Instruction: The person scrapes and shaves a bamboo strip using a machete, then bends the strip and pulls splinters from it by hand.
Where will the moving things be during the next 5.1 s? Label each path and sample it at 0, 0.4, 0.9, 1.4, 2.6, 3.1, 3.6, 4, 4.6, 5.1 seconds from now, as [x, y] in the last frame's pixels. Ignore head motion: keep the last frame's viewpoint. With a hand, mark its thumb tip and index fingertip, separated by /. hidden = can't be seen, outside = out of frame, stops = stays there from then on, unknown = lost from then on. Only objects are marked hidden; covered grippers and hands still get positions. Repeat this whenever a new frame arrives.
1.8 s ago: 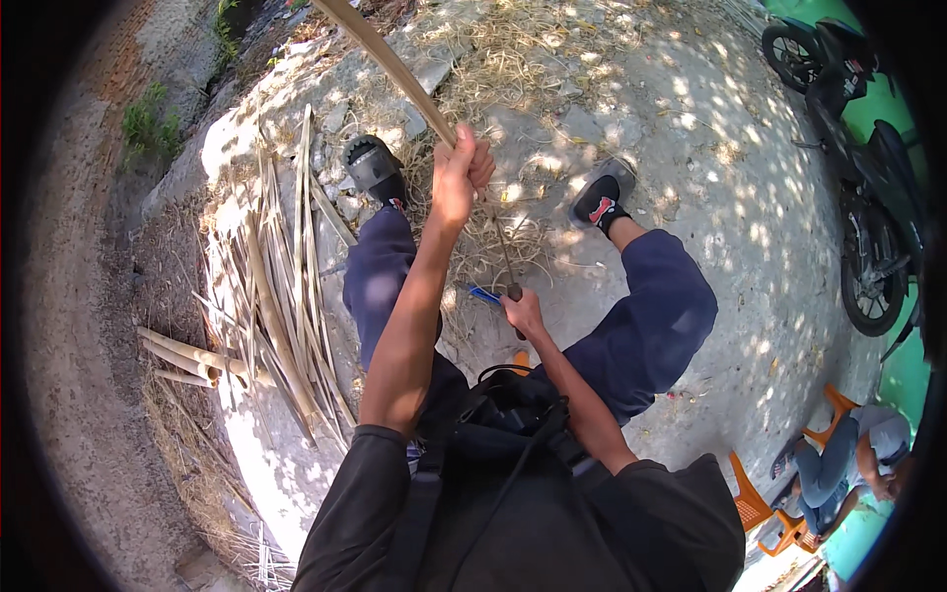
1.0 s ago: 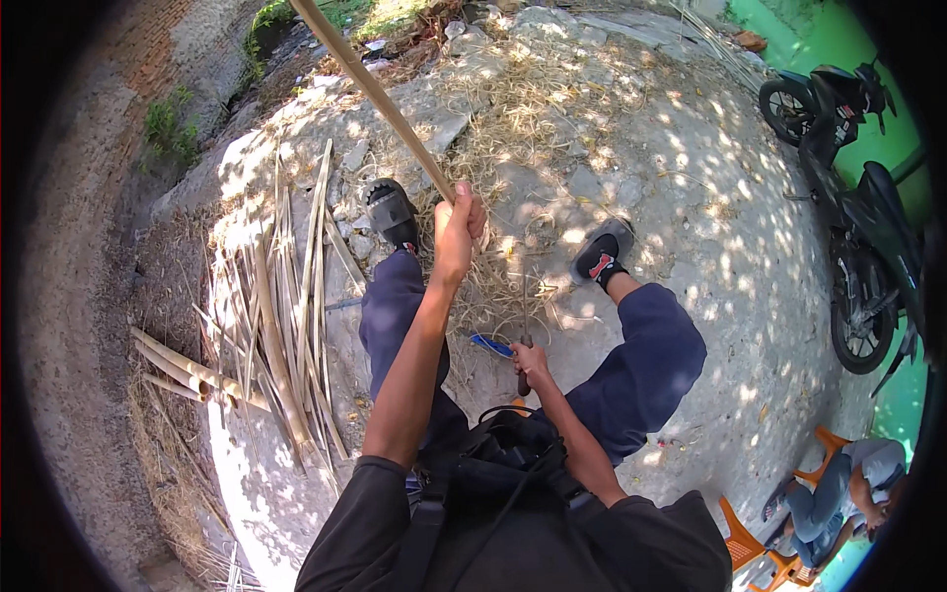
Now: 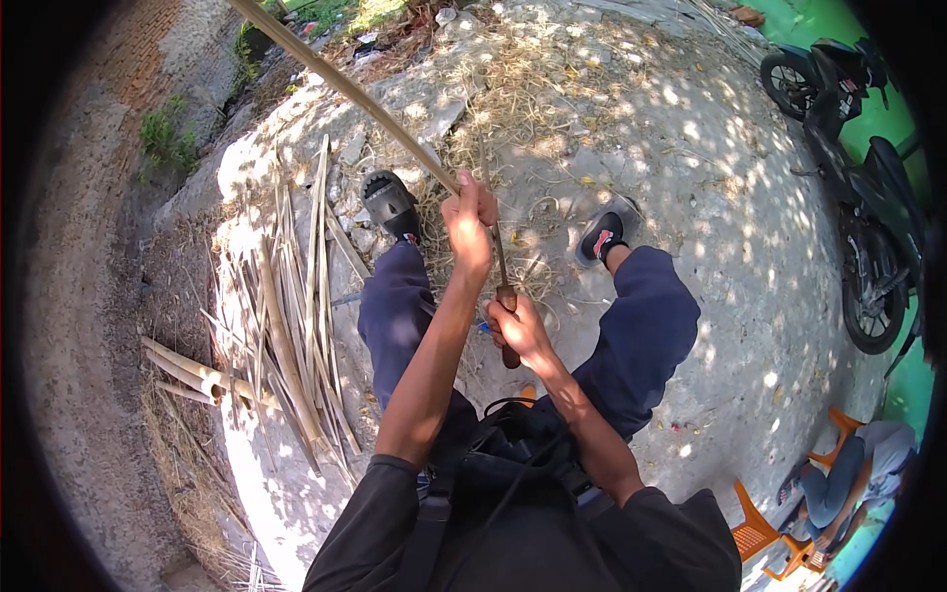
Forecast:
long bamboo strip: [422, 157] [425, 157] [450, 154] [407, 170] [424, 168] [342, 176] [253, 202] [296, 203] [494, 153] [559, 201]
machete with wooden handle: [502, 263] [504, 242] [498, 272] [508, 276] [516, 281] [530, 297] [532, 308] [523, 317] stops
left hand: [459, 172]/[473, 213] [466, 173]/[477, 215] [474, 178]/[481, 220] [453, 179]/[464, 222] [473, 177]/[479, 220] [357, 156]/[381, 203] [277, 175]/[311, 220] [316, 191]/[336, 229] [482, 171]/[494, 196] [339, 350]/[336, 351]
right hand: [488, 305]/[494, 315] [488, 300]/[496, 305] [489, 294]/[496, 302] [500, 302]/[507, 310] [499, 303]/[501, 311] [515, 323]/[525, 326] [516, 312]/[525, 300] [500, 303]/[501, 290] [486, 253]/[492, 231] [523, 223]/[516, 229]

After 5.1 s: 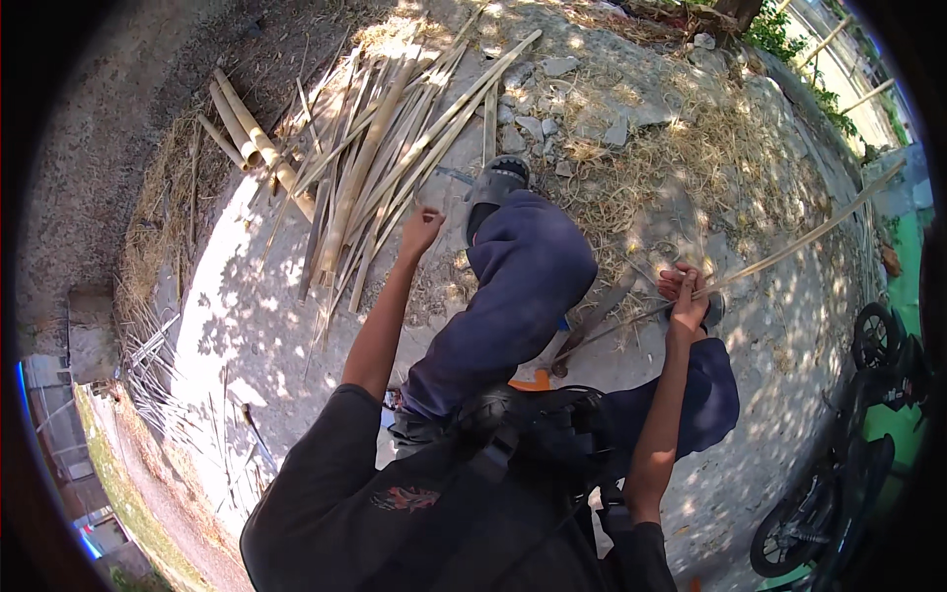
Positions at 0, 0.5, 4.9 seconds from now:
long bamboo strip: [725, 281] [714, 278] [607, 221]
left hand: [443, 215]/[434, 214] [415, 315]/[410, 306] [108, 141]/[108, 107]
right hand: [692, 269]/[679, 266] [675, 292]/[661, 291] [604, 286]/[600, 277]

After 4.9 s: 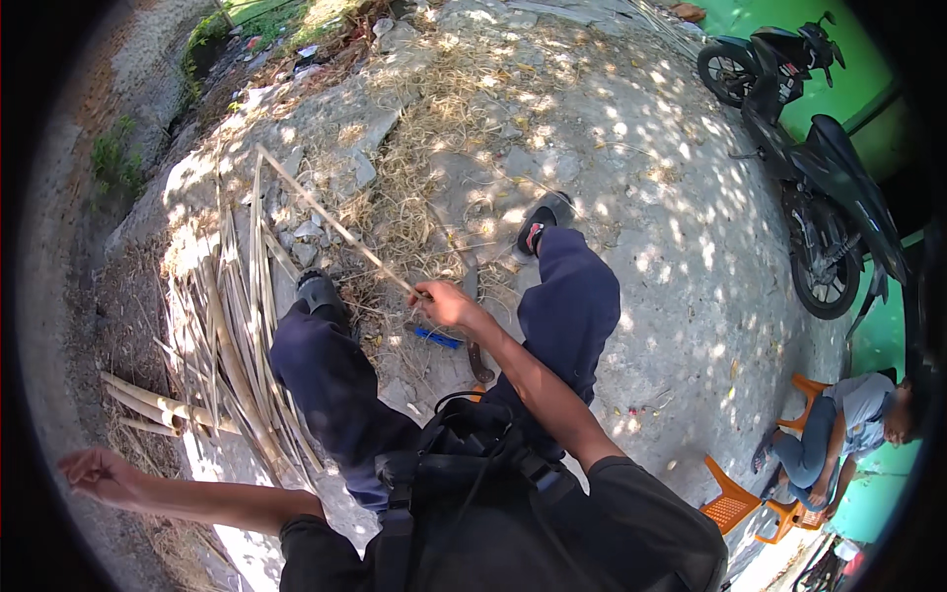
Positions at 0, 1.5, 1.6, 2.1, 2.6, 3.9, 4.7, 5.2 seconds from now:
long bamboo strip: [373, 259] [405, 195] [387, 181] [363, 149] [388, 175] [251, 200] [405, 153] [450, 148]
right hand: [418, 302]/[412, 299] [423, 257]/[419, 244] [405, 234]/[400, 219] [405, 222]/[412, 209] [423, 234]/[420, 225] [401, 216]/[395, 205] [403, 207]/[400, 198] [437, 179]/[440, 170]

